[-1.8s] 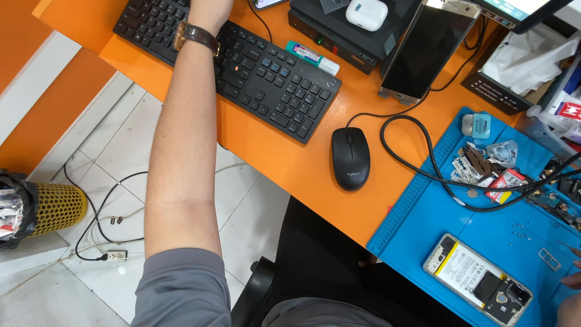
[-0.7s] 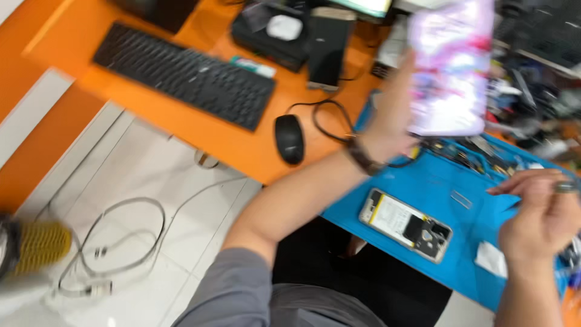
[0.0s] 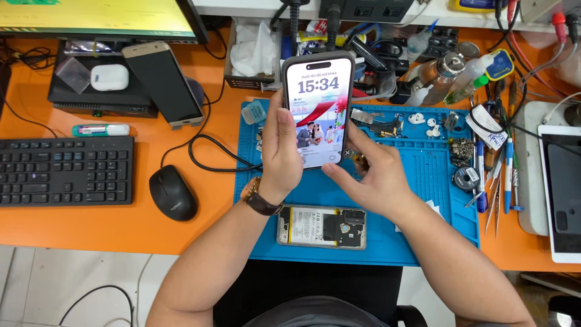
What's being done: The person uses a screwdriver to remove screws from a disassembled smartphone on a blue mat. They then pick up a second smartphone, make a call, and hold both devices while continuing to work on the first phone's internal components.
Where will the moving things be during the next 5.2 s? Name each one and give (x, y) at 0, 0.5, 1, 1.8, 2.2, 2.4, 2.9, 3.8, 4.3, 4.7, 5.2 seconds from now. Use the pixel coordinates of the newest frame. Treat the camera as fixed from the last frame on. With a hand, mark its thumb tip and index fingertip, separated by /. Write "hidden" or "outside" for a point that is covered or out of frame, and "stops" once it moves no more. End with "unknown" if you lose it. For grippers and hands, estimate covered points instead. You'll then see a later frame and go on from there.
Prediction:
smartphone in dark case: (319, 111) (318, 114) (323, 118) stops
left hand: (285, 123)/(300, 87) (279, 119)/(298, 89) (288, 122)/(304, 93) (294, 126)/(304, 97) (291, 120)/(302, 96) (293, 122)/(300, 98) stops
right hand: (326, 169)/(341, 122) (323, 173)/(343, 123) (335, 160)/(339, 130) (337, 153)/(338, 138) (339, 156)/(334, 140) (338, 160)/(337, 139) (338, 160)/(338, 139) (333, 164)/(338, 138) (334, 161)/(338, 139) stops

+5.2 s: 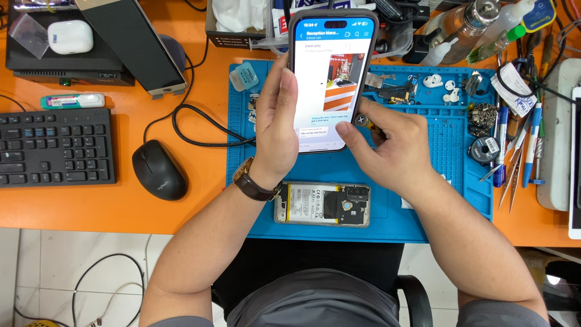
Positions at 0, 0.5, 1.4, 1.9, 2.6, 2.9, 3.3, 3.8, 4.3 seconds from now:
left hand: (289, 89)/(295, 56) (288, 89)/(294, 55) (288, 90)/(294, 57) (289, 91)/(293, 56) (289, 91)/(295, 57) (290, 90)/(295, 56) (290, 90)/(297, 57) (292, 92)/(297, 58) (299, 96)/(305, 64)
right hand: (341, 130)/(343, 106) (331, 142)/(342, 105) (345, 127)/(345, 106) (337, 138)/(345, 107) (333, 139)/(344, 107) (333, 139)/(344, 107) (341, 134)/(346, 109) (343, 131)/(350, 110) (338, 131)/(384, 68)

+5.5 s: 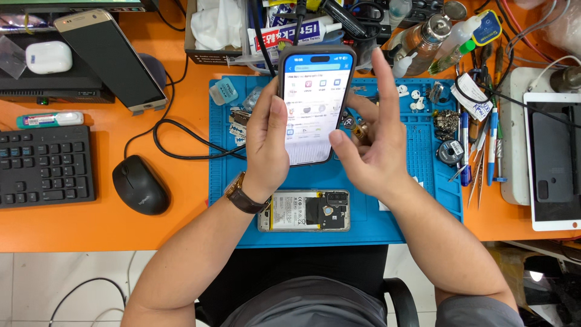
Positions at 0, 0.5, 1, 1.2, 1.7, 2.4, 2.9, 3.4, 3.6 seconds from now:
smartphone in dark case: (313, 106) (311, 105) (309, 103) (309, 104) (308, 102) (314, 106) (319, 109) (311, 105) (297, 99)
yellow-handled screwdriver: (358, 131) (343, 136) (343, 136) (352, 133) (335, 140) (353, 127) (353, 128) (355, 125) (368, 114)
left hand: (281, 110)/(291, 80) (277, 115)/(288, 81) (271, 110)/(281, 77) (272, 111)/(283, 78) (273, 111)/(280, 79) (281, 112)/(292, 80) (289, 115)/(303, 84) (272, 101)/(288, 75) (253, 93)/(289, 73)
right hand: (334, 134)/(377, 65) (315, 141)/(357, 79) (322, 138)/(354, 80) (324, 137)/(356, 84) (312, 148)/(323, 104) (334, 131)/(367, 82) (334, 130)/(350, 90) (339, 130)/(373, 74) (363, 118)/(365, 74)

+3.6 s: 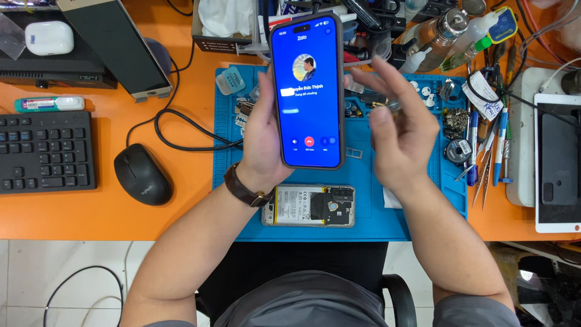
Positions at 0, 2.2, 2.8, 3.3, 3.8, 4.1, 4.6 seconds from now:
smartphone in dark case: (308, 91) hidden (298, 155) (266, 128) (275, 116) (273, 118) (271, 123)
yellow-handled screwdriver: (383, 109) hidden hidden (418, 200) (372, 171) (356, 172) (358, 168)

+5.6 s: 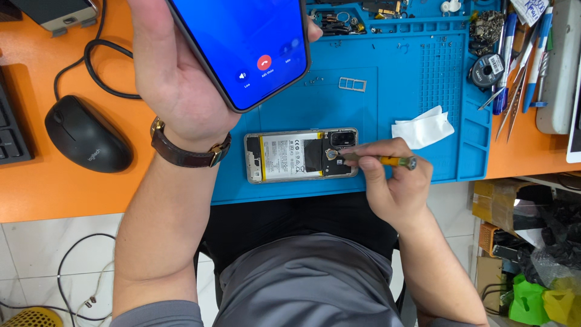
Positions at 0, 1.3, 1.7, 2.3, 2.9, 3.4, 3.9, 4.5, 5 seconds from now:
smartphone in dark case: (245, 38) outside (259, 5) (292, 33) (247, 4) (248, 16) (246, 25) (259, 42) (260, 43)
yellow-handled screwdriver: (379, 160) (385, 118) hidden hidden (411, 93) (371, 75) (414, 105) (407, 112) (406, 113)
left hand: (149, 9)/outside outside unknown
right hand: (366, 161)/(360, 155) (327, 161)/(356, 158) (374, 137)/(384, 139) (364, 141)/(376, 141) (382, 94)/(384, 87) (354, 77)/(362, 75) (396, 106)/(395, 108) (389, 115)/(392, 119) (389, 114)/(394, 119)

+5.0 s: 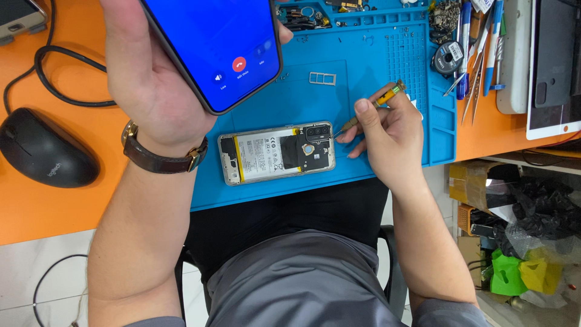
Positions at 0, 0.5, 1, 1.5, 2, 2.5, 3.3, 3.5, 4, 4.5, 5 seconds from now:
smartphone in dark case: (220, 41) (216, 41) (210, 41) (206, 38) (215, 18) (201, 13) (217, 37) stops
yellow-handled screwdriver: (376, 104) (366, 139) (415, 112) (348, 136) (343, 142) (337, 64) (378, 124) (375, 129) (374, 131) (376, 147) (369, 195)
left hand: (117, 8)/outside (128, 13)/outside (123, 13)/outside (109, 9)/outside outside outside (116, 8)/outside (133, 12)/outside (132, 11)/outside (138, 14)/outside (130, 12)/outside
right hand: (360, 107)/(365, 112) (346, 141)/(358, 140) (341, 143)/(385, 151) (345, 149)/(357, 133) (349, 152)/(350, 147) (320, 68)/(327, 65) (370, 125)/(369, 126) (365, 131)/(365, 132) (362, 136)/(364, 135) (363, 153)/(364, 148) (346, 193)/(354, 178)

